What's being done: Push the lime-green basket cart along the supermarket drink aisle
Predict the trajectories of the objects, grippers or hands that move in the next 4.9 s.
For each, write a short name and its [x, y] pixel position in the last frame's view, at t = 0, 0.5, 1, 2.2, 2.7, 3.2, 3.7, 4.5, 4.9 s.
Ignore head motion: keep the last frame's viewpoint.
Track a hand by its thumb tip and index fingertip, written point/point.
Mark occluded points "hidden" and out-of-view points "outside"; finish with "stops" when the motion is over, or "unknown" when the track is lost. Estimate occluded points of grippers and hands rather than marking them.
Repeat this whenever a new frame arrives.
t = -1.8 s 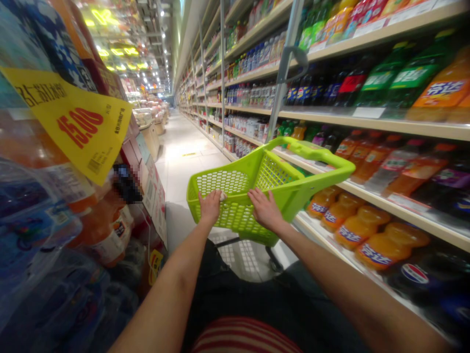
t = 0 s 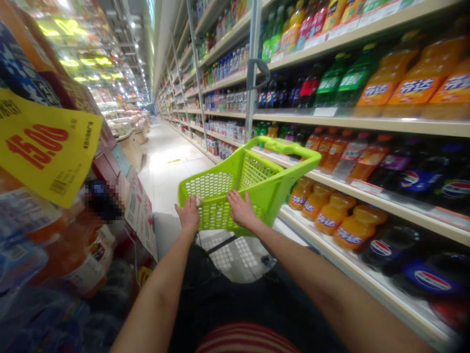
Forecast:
small white wiping cloth: [198, 201] [199, 201] [207, 201] hidden hidden hidden [225, 191] [241, 183] [231, 186]
left hand: [195, 206]/[196, 196] [196, 207]/[197, 197] [205, 207]/[204, 196] [200, 218]/[191, 203] [205, 220]/[196, 203] [211, 219]/[201, 203] [211, 222]/[203, 204] [211, 222]/[203, 203] [207, 222]/[199, 203]
right hand: [232, 210]/[226, 196] [233, 211]/[227, 196] [232, 211]/[226, 197] [194, 211]/[194, 198] [222, 199]/[216, 192] [222, 196]/[220, 190] [227, 196]/[225, 188] [246, 190]/[240, 183] [237, 195]/[228, 187]

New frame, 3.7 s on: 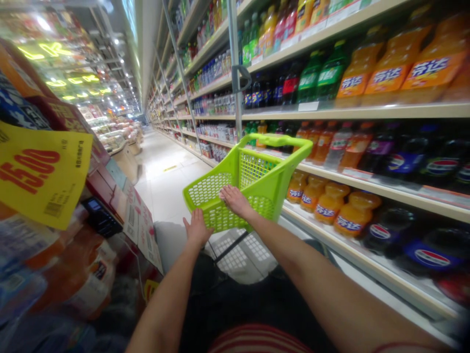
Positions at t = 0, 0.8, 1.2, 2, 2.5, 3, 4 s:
lime-green shopping cart: [241, 189] [242, 189] [240, 190] [236, 186] [233, 186] stops
small white wiping cloth: [222, 194] [237, 184] [227, 188] [225, 191] [217, 195] [211, 209] [211, 209]
left hand: [212, 226]/[202, 209] [211, 226]/[202, 208] [208, 227]/[198, 209] [218, 229]/[213, 210] [209, 228]/[206, 210] [207, 231]/[206, 210] [217, 213]/[214, 213]
right hand: [225, 198]/[222, 190] [242, 191]/[236, 184] [234, 196]/[225, 189] [231, 198]/[222, 194] [221, 203]/[214, 198] [216, 217]/[207, 212] [213, 212]/[207, 201]

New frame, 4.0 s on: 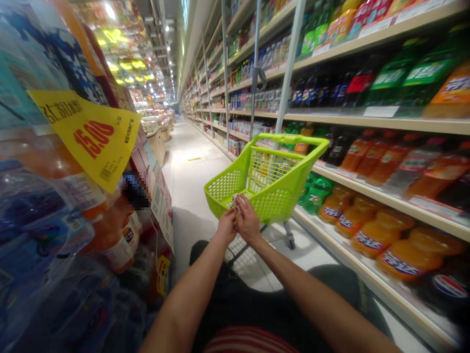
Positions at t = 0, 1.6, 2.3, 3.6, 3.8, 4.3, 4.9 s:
small white wiping cloth: [236, 204] [248, 222] [231, 227] [229, 212] [229, 209] [234, 203] [245, 201]
right hand: [239, 207]/[235, 195] [253, 210]/[242, 213] [237, 232]/[226, 226] [236, 232]/[227, 227] [229, 223]/[220, 217] [239, 211]/[230, 204] [253, 208]/[242, 201]

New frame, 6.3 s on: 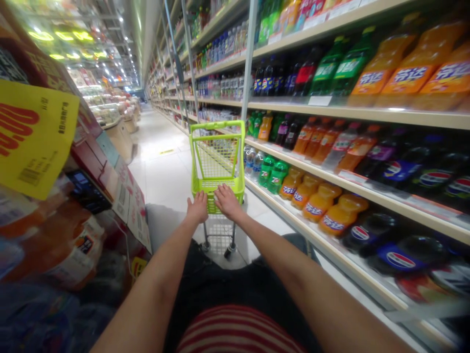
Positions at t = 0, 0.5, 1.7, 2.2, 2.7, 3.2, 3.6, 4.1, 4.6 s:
lime-green shopping cart: [217, 174] [213, 176] [214, 177] [219, 171] [218, 167] [217, 166] [215, 164] [211, 165] [210, 163]
small white wiping cloth: [217, 195] hidden hidden hidden hidden hidden hidden [205, 185] hidden
left hand: [204, 212]/[206, 194] [201, 213]/[205, 194] [200, 214]/[195, 196] [199, 209]/[195, 190] [198, 203]/[197, 186] [199, 202]/[200, 186] [198, 199]/[193, 184] [200, 185]/[191, 179] [201, 181]/[190, 175]
right hand: [217, 200]/[215, 191] [218, 198]/[212, 192] [226, 197]/[220, 192] [224, 193]/[216, 188] [224, 191]/[218, 185] [219, 190]/[213, 183] [204, 192]/[199, 184] [211, 191]/[204, 185] [224, 184]/[219, 179]

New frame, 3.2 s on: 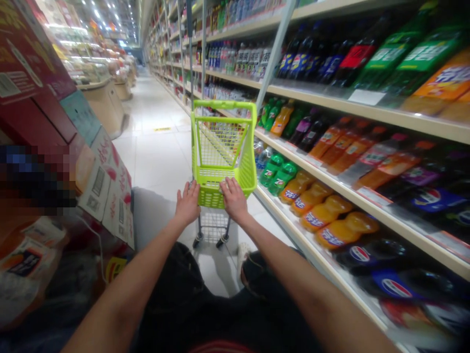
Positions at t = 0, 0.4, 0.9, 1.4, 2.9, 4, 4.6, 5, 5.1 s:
lime-green shopping cart: [222, 161] [220, 157] [216, 159] [215, 155] [228, 155] [231, 157] stops
small white wiping cloth: hidden hidden [205, 185] hidden [233, 178] [223, 179] stops
left hand: [196, 205]/[199, 185] [194, 201]/[191, 181] [199, 184]/[189, 173] [200, 178]/[188, 168] [206, 190]/[207, 175] [200, 193]/[204, 178] [200, 191]/[204, 176] [203, 195]/[208, 180] [204, 195]/[209, 180]
right hand: [223, 193]/[216, 183] [203, 193]/[198, 183] [212, 193]/[204, 184] [230, 186]/[224, 178] [237, 186]/[230, 179] [227, 187]/[219, 179] [226, 187]/[218, 179] [220, 188]/[212, 180] [218, 188]/[212, 179]

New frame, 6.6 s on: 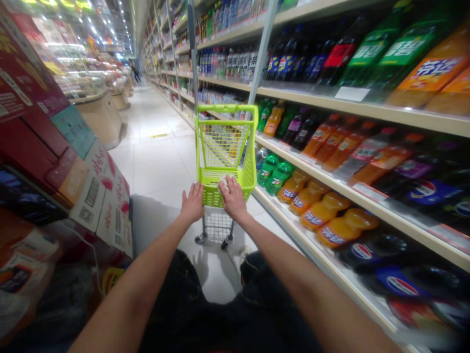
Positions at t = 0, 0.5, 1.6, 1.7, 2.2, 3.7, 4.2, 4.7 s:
lime-green shopping cart: [225, 161] [225, 161] [225, 161] [226, 162] [225, 161] [214, 165] stops
small white wiping cloth: [222, 183] [215, 183] [236, 184] [245, 183] [240, 183] [191, 208] [189, 194] [195, 189]
left hand: [201, 206]/[203, 186] [196, 206]/[198, 192] [203, 207]/[207, 188] [203, 207]/[207, 189] [193, 214]/[194, 195] [190, 204]/[191, 204] [181, 220]/[183, 205] [185, 220]/[186, 204]
right hand: [226, 196]/[219, 184] [218, 194]/[209, 185] [239, 194]/[231, 185] [246, 194]/[238, 184] [244, 192]/[235, 183] [197, 212]/[187, 204] [192, 207]/[184, 202] [200, 201]/[191, 194]

